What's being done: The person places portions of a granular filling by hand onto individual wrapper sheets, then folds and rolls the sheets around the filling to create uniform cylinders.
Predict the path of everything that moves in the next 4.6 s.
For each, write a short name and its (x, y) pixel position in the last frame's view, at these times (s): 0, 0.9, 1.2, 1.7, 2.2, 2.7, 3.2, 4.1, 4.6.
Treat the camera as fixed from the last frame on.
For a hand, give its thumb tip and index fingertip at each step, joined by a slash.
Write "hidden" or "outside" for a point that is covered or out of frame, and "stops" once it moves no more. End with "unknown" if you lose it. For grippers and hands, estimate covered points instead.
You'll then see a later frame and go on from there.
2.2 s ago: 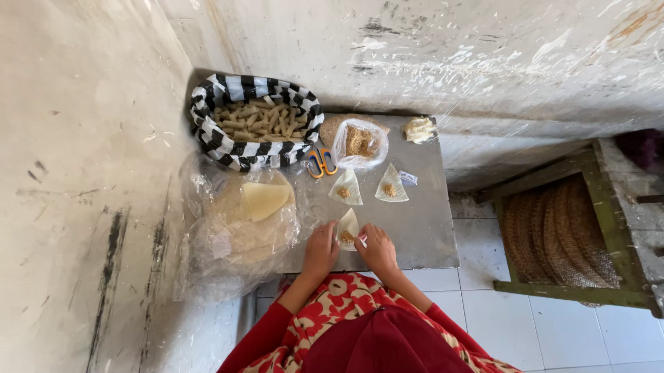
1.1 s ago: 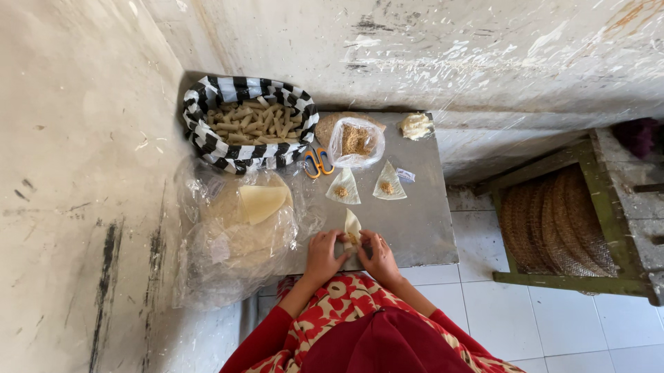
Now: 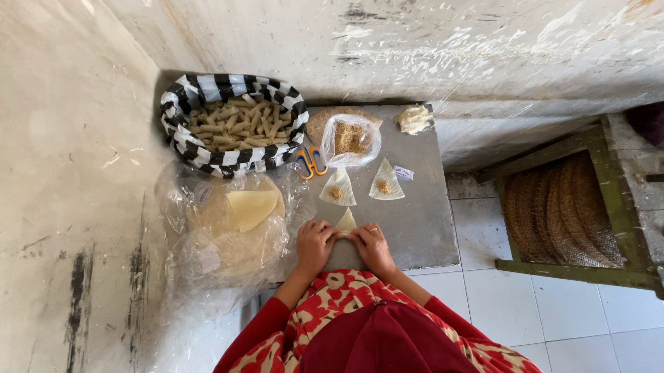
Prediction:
triangular wrapper with filling: (345, 228) (346, 223) (346, 225) (345, 226) (345, 217) (334, 167) hidden hidden hidden
left hand: (339, 235)/(336, 232) (343, 224)/(337, 220) (343, 229)/(339, 226) (336, 225)/(332, 213) (318, 199)/(315, 187) (323, 195)/(318, 193) (321, 194)/(320, 187) (330, 207)/(325, 194) (325, 209)/(328, 199)
right hand: (351, 237)/(352, 233) (351, 229)/(352, 225) (351, 233)/(352, 227) (359, 243)/(351, 225) (350, 223)/(346, 195) (337, 179)/(336, 161) (346, 181)/(351, 179) (341, 201)/(346, 192) (333, 216)/(335, 199)

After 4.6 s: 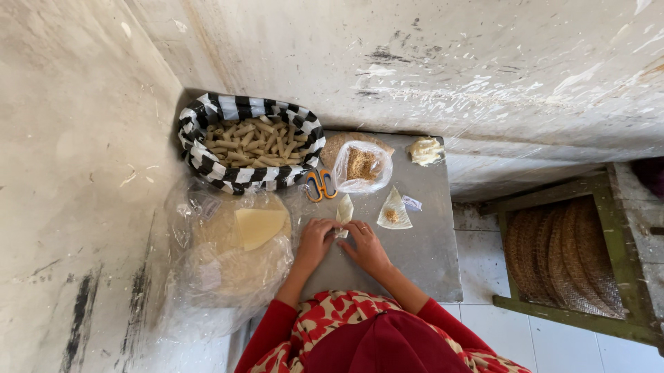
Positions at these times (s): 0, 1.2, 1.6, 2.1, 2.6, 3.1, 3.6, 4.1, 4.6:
triangular wrapper with filling: (343, 216) (344, 209) (345, 211) (345, 209) (348, 223) (349, 235) (348, 220) (277, 146) hidden
left hand: (334, 236)/(338, 226) (339, 216)/(337, 214) (341, 221)/(338, 218) (341, 216)/(340, 213) (342, 228)/(341, 226) (338, 231)/(336, 219) (334, 231)/(331, 220) (372, 237)/(363, 225) (385, 220)/(382, 216)
right hand: (342, 243)/(345, 227) (345, 219)/(349, 216) (349, 224)/(350, 218) (354, 222)/(348, 215) (353, 232)/(352, 229) (364, 256)/(354, 235) (346, 226)/(344, 204) (369, 162)/(369, 152) (408, 223)/(415, 222)

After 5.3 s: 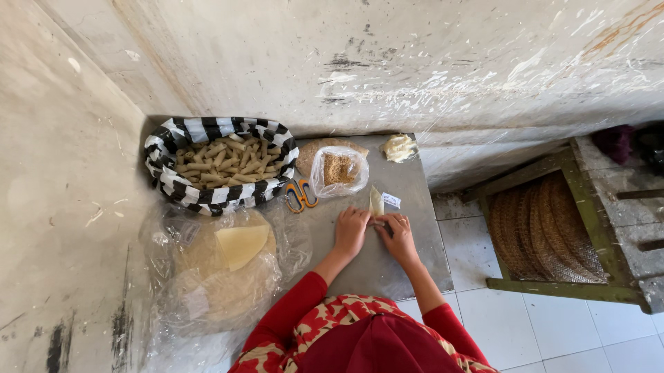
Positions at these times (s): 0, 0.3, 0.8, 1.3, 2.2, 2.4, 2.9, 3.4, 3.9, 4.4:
triangular wrapper with filling: (377, 206) (376, 204) (373, 204) (374, 203) (373, 208) (369, 232) (369, 238) (367, 237) (366, 226) (353, 211)
small white paper label: (391, 200) (391, 200) (391, 200) (391, 200) (387, 200) (384, 222) (411, 216) stops
left hand: (368, 221)/(369, 220) (369, 208)/(368, 206) (370, 209)/(366, 207) (369, 211)/(369, 209) (372, 213)/(368, 211) (370, 236)/(365, 232) (367, 243)/(362, 240) (369, 242)/(363, 240) (362, 224)/(360, 210) (239, 253)/(241, 256)
right hand: (380, 227)/(382, 218) (381, 214)/(389, 208) (382, 211)/(385, 210) (383, 213)/(385, 210) (380, 213)/(381, 209) (377, 236)/(378, 231) (389, 230)/(388, 216) (377, 240)/(374, 235) (382, 237)/(374, 214) (344, 211)/(343, 198)

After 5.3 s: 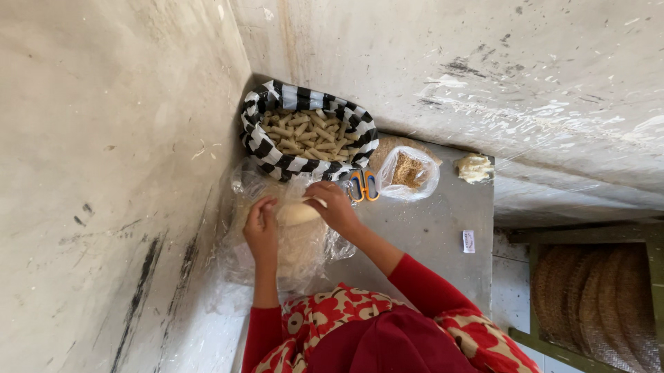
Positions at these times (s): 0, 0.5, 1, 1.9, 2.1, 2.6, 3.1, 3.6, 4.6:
stack of triangular wrapper sheets: (297, 212) (383, 233) (397, 237) (402, 244) (404, 244) (388, 234) (390, 233) (393, 236) (428, 247)
left hand: (272, 203)/(272, 198) (373, 221)/(381, 212) (389, 224)/(389, 224) (401, 232)/(399, 230) (398, 232)/(396, 234) (389, 229)/(386, 225) (390, 228)/(389, 225) (393, 228)/(392, 226) (428, 250)/(426, 240)
right hand: (307, 202)/(306, 195) (391, 219)/(394, 210) (426, 241)/(426, 238) (420, 240)/(422, 233) (424, 240)/(425, 238) (442, 238)/(445, 234) (451, 239)/(454, 237) (442, 245)/(444, 244) (441, 247)/(447, 243)

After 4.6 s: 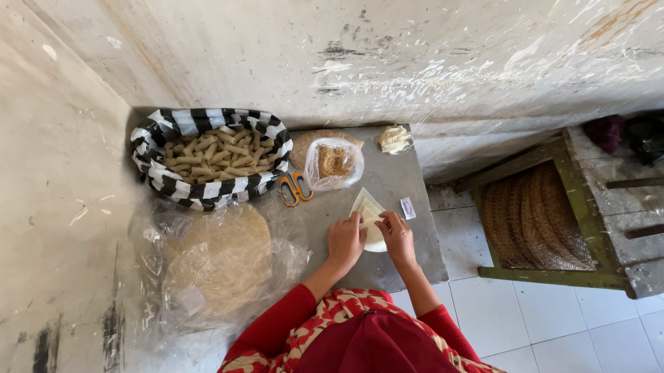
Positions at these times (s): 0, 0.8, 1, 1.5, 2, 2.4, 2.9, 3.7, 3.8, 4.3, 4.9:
left hand: (367, 229)/(361, 221) (365, 232)/(364, 230) (361, 237)/(363, 230) (361, 233)/(363, 227) (360, 238)/(365, 225) stops
right hand: (377, 223)/(382, 217) (374, 229)/(379, 219) (401, 192)/(395, 180) (420, 161)/(402, 139) (394, 215)/(384, 209) (389, 226)/(370, 219) (401, 227)/(377, 218) (362, 199)/(376, 185) (362, 198)/(375, 182) (369, 220)/(381, 208) (368, 224)/(379, 208)

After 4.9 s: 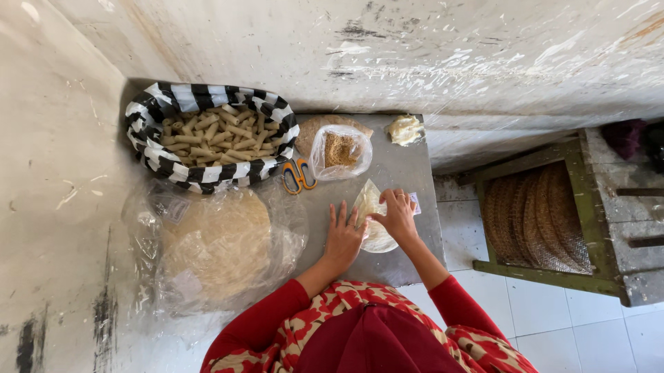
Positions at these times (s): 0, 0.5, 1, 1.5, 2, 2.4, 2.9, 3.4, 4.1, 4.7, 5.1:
left hand: (361, 233)/(365, 221) (363, 232)/(365, 221) (364, 232)/(364, 221) (365, 232)/(364, 220) (365, 234)/(363, 223) (363, 236)/(360, 222) (360, 232)/(362, 222) (360, 234)/(360, 212) (360, 233)/(352, 208) stops
right hand: (370, 216)/(383, 201) (365, 182)/(378, 176) (372, 220)/(382, 212) (375, 180)/(387, 175) (369, 216)/(381, 207) (366, 175)/(377, 170) (374, 217)/(385, 209) (372, 202)/(385, 195) (363, 175)/(372, 170) (373, 222)/(393, 205) (383, 218)/(396, 199)

